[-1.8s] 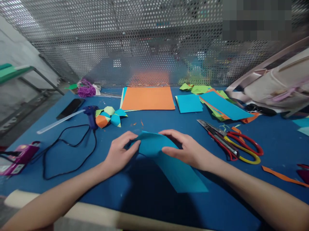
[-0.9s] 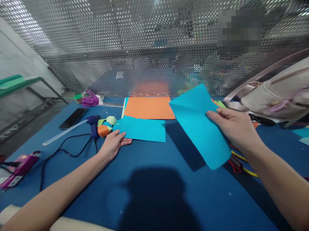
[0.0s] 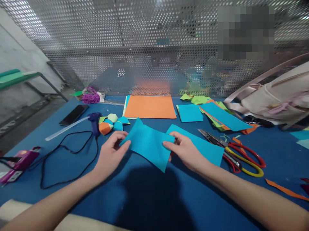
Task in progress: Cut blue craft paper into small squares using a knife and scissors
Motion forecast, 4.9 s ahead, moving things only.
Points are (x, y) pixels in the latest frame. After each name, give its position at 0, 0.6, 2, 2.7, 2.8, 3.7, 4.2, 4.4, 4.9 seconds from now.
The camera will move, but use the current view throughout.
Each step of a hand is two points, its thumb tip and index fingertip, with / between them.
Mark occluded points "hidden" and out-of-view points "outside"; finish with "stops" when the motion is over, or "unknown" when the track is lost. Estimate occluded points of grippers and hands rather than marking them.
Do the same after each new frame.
blue paper strip: (147, 144) (152, 153) (151, 139) (148, 138) stops
left hand: (130, 142)/(127, 143) (144, 171)/(151, 170) (148, 153)/(147, 152) (142, 147)/(139, 152) (141, 146)/(139, 152) (144, 148)/(136, 149) (142, 147)/(135, 148) (141, 147)/(134, 147) (139, 146)/(133, 145)
right hand: (160, 143)/(166, 142) (154, 149)/(158, 151) (162, 139)/(168, 143) (158, 139)/(163, 144) (158, 140)/(163, 145) (156, 142)/(162, 146) (156, 144)/(161, 147) (159, 137)/(162, 145) (152, 148)/(160, 152)

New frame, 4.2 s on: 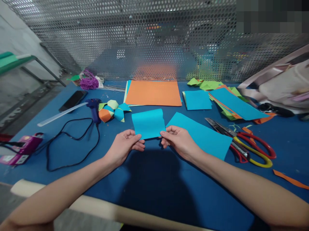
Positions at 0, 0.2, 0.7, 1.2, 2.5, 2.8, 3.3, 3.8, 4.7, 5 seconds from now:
blue paper strip: (148, 124) (148, 125) (148, 125) (149, 134) (149, 135) (149, 136) (148, 133) (145, 136) (147, 134) (148, 130)
left hand: (143, 135)/(137, 136) (143, 135)/(135, 135) (140, 134)/(134, 133) (138, 139)/(139, 141) (154, 162)/(147, 147) (154, 164)/(147, 146) (148, 157)/(147, 145) (154, 165)/(143, 152) (154, 166)/(146, 147) (154, 166)/(145, 147)
right hand: (158, 132)/(164, 135) (162, 125)/(165, 133) (154, 137)/(162, 141) (153, 147)/(158, 151) (156, 148)/(159, 152) (156, 145)/(162, 150) (141, 173)/(131, 144) (142, 154)/(138, 132) (151, 150)/(144, 128) (149, 162)/(137, 139)

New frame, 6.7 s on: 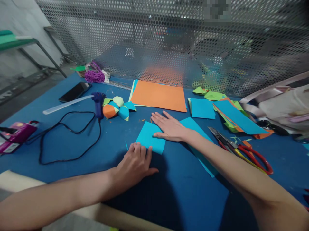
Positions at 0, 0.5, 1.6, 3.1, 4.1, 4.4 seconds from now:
left hand: (154, 169)/(150, 148) (155, 169)/(149, 147) (145, 151)/(142, 153) (160, 173)/(155, 153) (160, 180)/(154, 159) (159, 180)/(154, 159)
right hand: (152, 139)/(150, 119) (147, 144)/(144, 123) (155, 174)/(150, 144) stops

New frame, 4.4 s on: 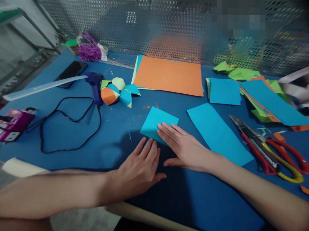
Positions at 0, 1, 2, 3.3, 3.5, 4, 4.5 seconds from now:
blue paper strip: (158, 124) (159, 121) (159, 127) (152, 109) stops
blue paper strip: (218, 133) (218, 133) (218, 133) (198, 152) (190, 155) (189, 158) (180, 150)
left hand: (166, 173)/(160, 150) (172, 175)/(169, 145) (170, 169)/(167, 146) (169, 134)/(165, 115) (168, 133)/(164, 119) (164, 139)/(167, 140) (164, 126)/(165, 126)
right hand: (162, 166)/(156, 132) (154, 158)/(142, 128) (164, 114)/(158, 95) (190, 125)/(183, 115) (183, 130)/(176, 113) (201, 160)/(201, 164) (196, 158)/(188, 155)

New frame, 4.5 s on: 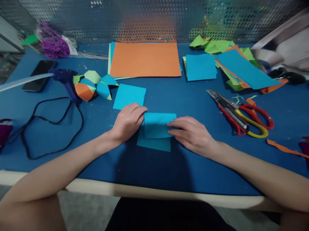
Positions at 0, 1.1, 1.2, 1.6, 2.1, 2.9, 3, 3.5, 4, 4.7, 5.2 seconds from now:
left hand: (144, 112)/(146, 112) (146, 165)/(142, 153) (145, 164)/(142, 153) (144, 162)/(141, 152) (144, 162)/(141, 152) (148, 162)/(146, 151) (148, 162)/(147, 150) (150, 158)/(149, 146) stops
right hand: (175, 135)/(168, 134) (165, 144)/(156, 143) (164, 145)/(156, 144) (164, 146)/(156, 144) (163, 146)/(155, 145) (163, 147)/(156, 144) (164, 147)/(159, 146) (169, 147)/(165, 148) (169, 148)/(167, 149) (170, 148)/(168, 150) (173, 151)/(168, 151)

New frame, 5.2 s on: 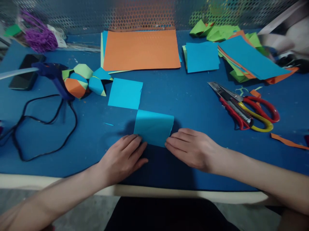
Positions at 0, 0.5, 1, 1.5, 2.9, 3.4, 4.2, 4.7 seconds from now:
blue paper strip: (154, 128) (153, 129) (153, 129) (153, 128) (147, 130) (150, 129) (151, 128) (151, 123)
left hand: (146, 157)/(147, 145) (148, 163)/(146, 155) (157, 175)/(154, 153) (169, 194)/(164, 153) (171, 192)/(164, 156) (170, 192)/(165, 156) (170, 191)/(165, 155) (170, 193)/(166, 153)
right hand: (172, 149)/(167, 149) (173, 150)/(168, 149) (174, 151)/(166, 149) (172, 152)/(164, 148) (148, 149)/(135, 118) (162, 124)/(147, 99) (158, 116)/(151, 108) (153, 162)/(134, 139)

